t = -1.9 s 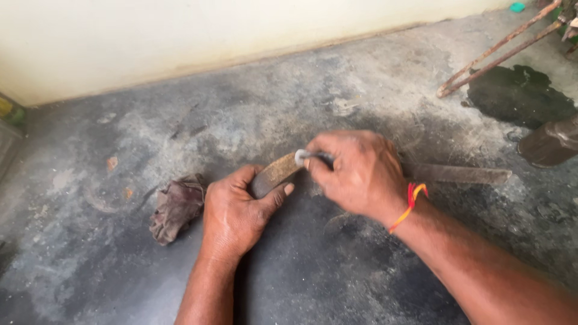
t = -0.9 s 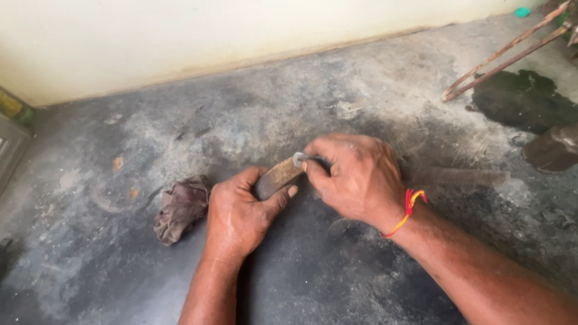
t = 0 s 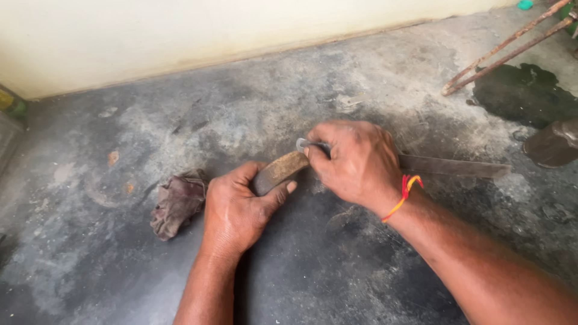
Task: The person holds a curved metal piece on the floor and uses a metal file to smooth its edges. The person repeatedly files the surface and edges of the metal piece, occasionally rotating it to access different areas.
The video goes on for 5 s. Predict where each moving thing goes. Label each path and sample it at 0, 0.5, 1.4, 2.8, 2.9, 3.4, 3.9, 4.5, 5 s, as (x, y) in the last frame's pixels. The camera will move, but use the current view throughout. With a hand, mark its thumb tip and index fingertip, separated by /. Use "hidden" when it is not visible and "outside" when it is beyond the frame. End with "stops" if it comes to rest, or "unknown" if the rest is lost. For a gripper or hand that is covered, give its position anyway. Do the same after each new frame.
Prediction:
curved metal brake shoe: (280, 172) (278, 172) (279, 173) (280, 164) (280, 166) (277, 158) (273, 164) stops
long flat metal file blade: (406, 163) (402, 168) (401, 170) (413, 164) (413, 163) (421, 159) (408, 164) (404, 164) (401, 161)
left hand: (292, 188)/(276, 174) (293, 187)/(276, 176) (294, 187)/(277, 172) (288, 187)/(272, 160) (284, 188)/(272, 164) (258, 197)/(268, 158) (274, 190)/(265, 166) (278, 188)/(270, 172) (274, 186)/(269, 174)
right hand: (309, 149)/(313, 145) (304, 148)/(308, 148) (304, 149)/(308, 146) (315, 141)/(321, 134) (316, 137)/(322, 131) (324, 131)/(330, 127) (314, 140)/(315, 133) (309, 142)/(314, 141) (304, 151)/(310, 152)

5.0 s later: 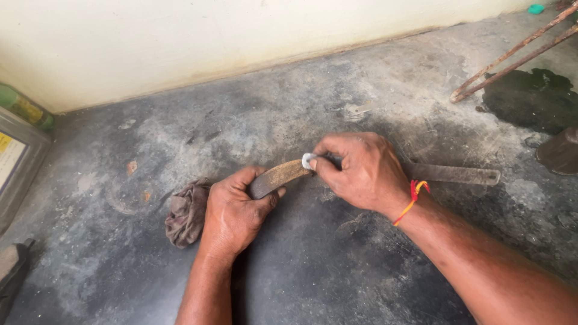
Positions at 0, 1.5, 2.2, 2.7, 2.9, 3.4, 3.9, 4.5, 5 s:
long flat metal file blade: (409, 171) (408, 169) (409, 170) (413, 168) (416, 170) (422, 169) (429, 175) (426, 179) (330, 176)
left hand: (284, 195)/(279, 183) (281, 193)/(276, 184) (279, 196)/(277, 189) (279, 193)/(276, 188) (280, 193)/(278, 184) (276, 195)/(275, 187) (279, 196)/(274, 191) (308, 196)/(282, 184) (303, 194)/(282, 168)
right hand: (313, 161)/(319, 162) (309, 162)/(318, 165) (313, 158)/(321, 161) (317, 161)/(324, 162) (317, 164)/(327, 170) (320, 170)/(333, 176) (334, 168)/(326, 149) (326, 180)/(319, 159) (333, 189)/(322, 160)

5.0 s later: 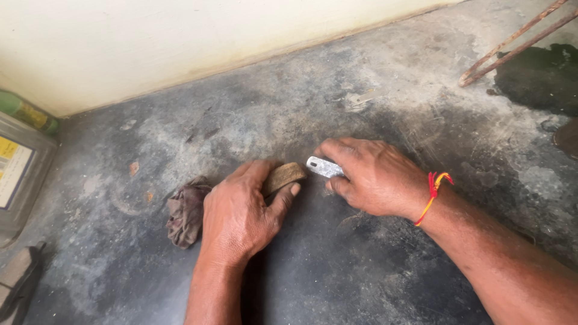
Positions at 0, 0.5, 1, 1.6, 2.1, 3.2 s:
long flat metal file blade: (329, 169) (331, 167) (329, 161) (329, 178) (473, 210) (455, 203)
left hand: (299, 189)/(278, 163) (301, 192)/(279, 177) (301, 193)/(278, 182) (302, 186)/(279, 169) (302, 189)/(279, 169) (304, 191)/(282, 174)
right hand: (331, 182)/(320, 153) (343, 184)/(346, 163) (347, 170)/(337, 151) (331, 195)/(319, 169) (329, 189)/(315, 165) (327, 190)/(312, 164)

